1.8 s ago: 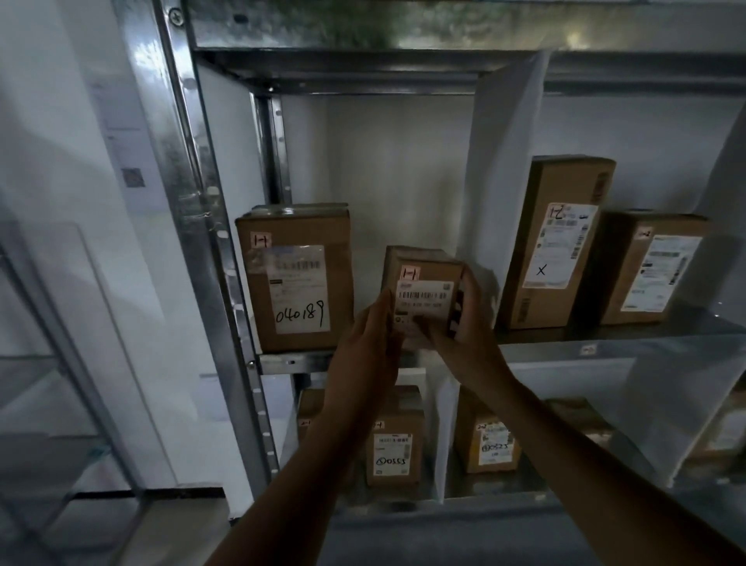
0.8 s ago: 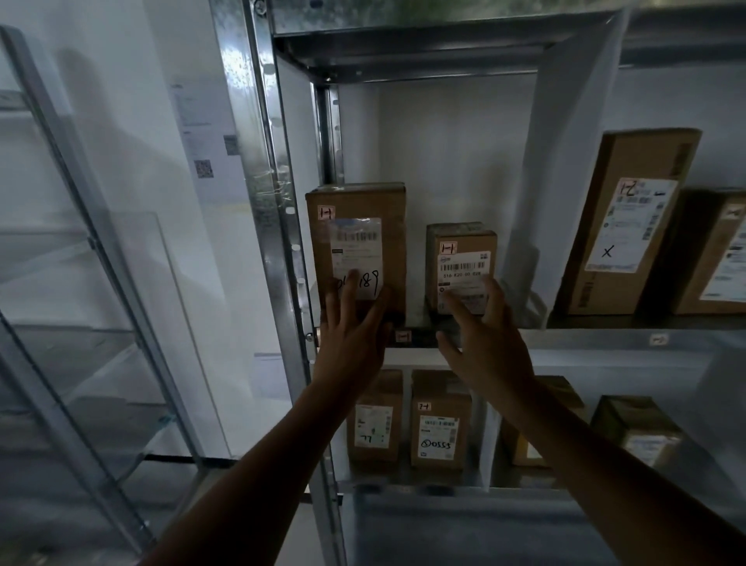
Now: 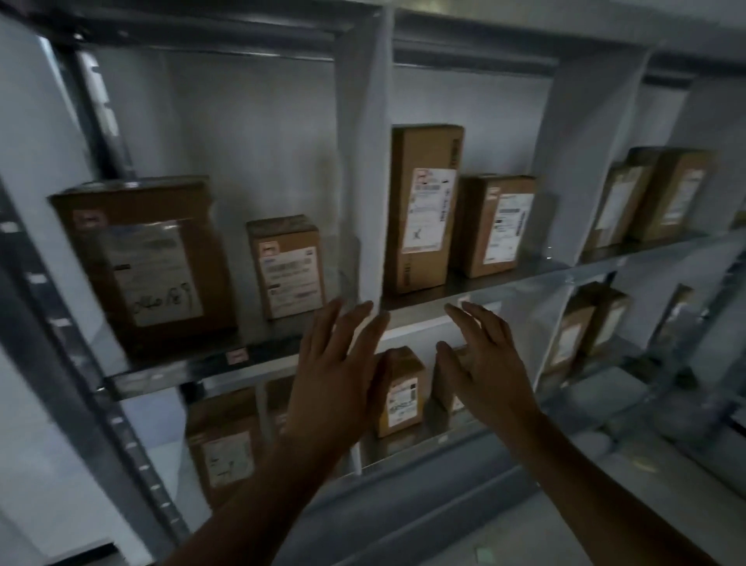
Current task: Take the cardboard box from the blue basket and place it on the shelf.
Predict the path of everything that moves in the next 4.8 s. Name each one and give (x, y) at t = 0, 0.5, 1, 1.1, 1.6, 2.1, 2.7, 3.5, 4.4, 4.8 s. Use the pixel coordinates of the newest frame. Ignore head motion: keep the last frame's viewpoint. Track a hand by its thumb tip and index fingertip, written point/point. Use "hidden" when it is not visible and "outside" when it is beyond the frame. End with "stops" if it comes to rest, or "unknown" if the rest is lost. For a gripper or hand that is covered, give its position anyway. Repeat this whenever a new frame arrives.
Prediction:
left hand: (398, 358)/(389, 313) (476, 301)/(453, 278) (462, 300)/(441, 278) (462, 302)/(440, 278) (460, 299)/(436, 272) (467, 296)/(440, 269) (679, 286)/(652, 258) (648, 252)/(623, 233) outside/(724, 226) outside
right hand: (445, 340)/(456, 303) (498, 296)/(495, 266) (484, 295)/(481, 266) (481, 294)/(478, 265) (473, 284)/(468, 263) (504, 286)/(495, 263) (701, 278)/(680, 258) (665, 250)/(655, 232) outside/(738, 231) outside

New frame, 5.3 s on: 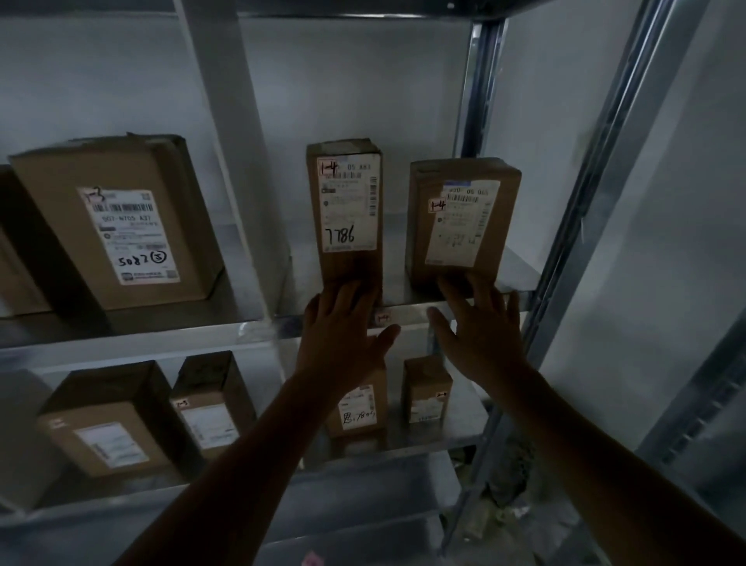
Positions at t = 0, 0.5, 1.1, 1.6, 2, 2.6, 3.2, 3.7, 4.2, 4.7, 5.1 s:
left hand: (395, 329)/(374, 283) (396, 324)/(370, 277) (392, 471)/(378, 433) (392, 458)/(377, 427) (388, 454)/(372, 425) (222, 538)/(203, 509) (142, 493)/(134, 458) (131, 512)/(122, 475) outside outside outside
right hand: (433, 313)/(444, 282) (428, 296)/(433, 278) (425, 462)/(434, 431) (415, 449)/(421, 422) (411, 449)/(416, 421) (253, 522)/(255, 486) (188, 491)/(205, 455) (167, 497)/(193, 462) outside outside outside

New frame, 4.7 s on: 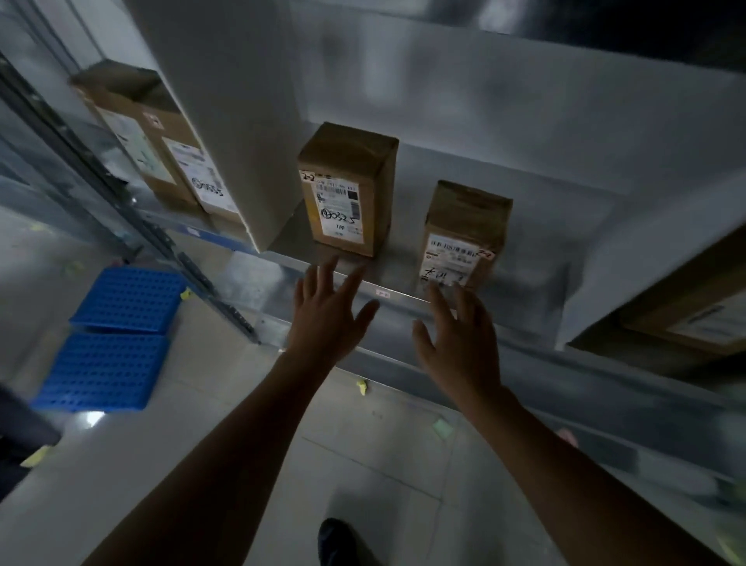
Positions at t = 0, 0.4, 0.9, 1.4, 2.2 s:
left hand: (378, 302)/(363, 258) (374, 280)/(365, 239) (357, 289)/(343, 250) (178, 273)/(161, 243) (181, 224)/(176, 189)
right hand: (417, 323)/(433, 286) (412, 306)/(435, 269) (394, 308)/(413, 266) (179, 312)/(189, 261) (176, 243)/(206, 215)

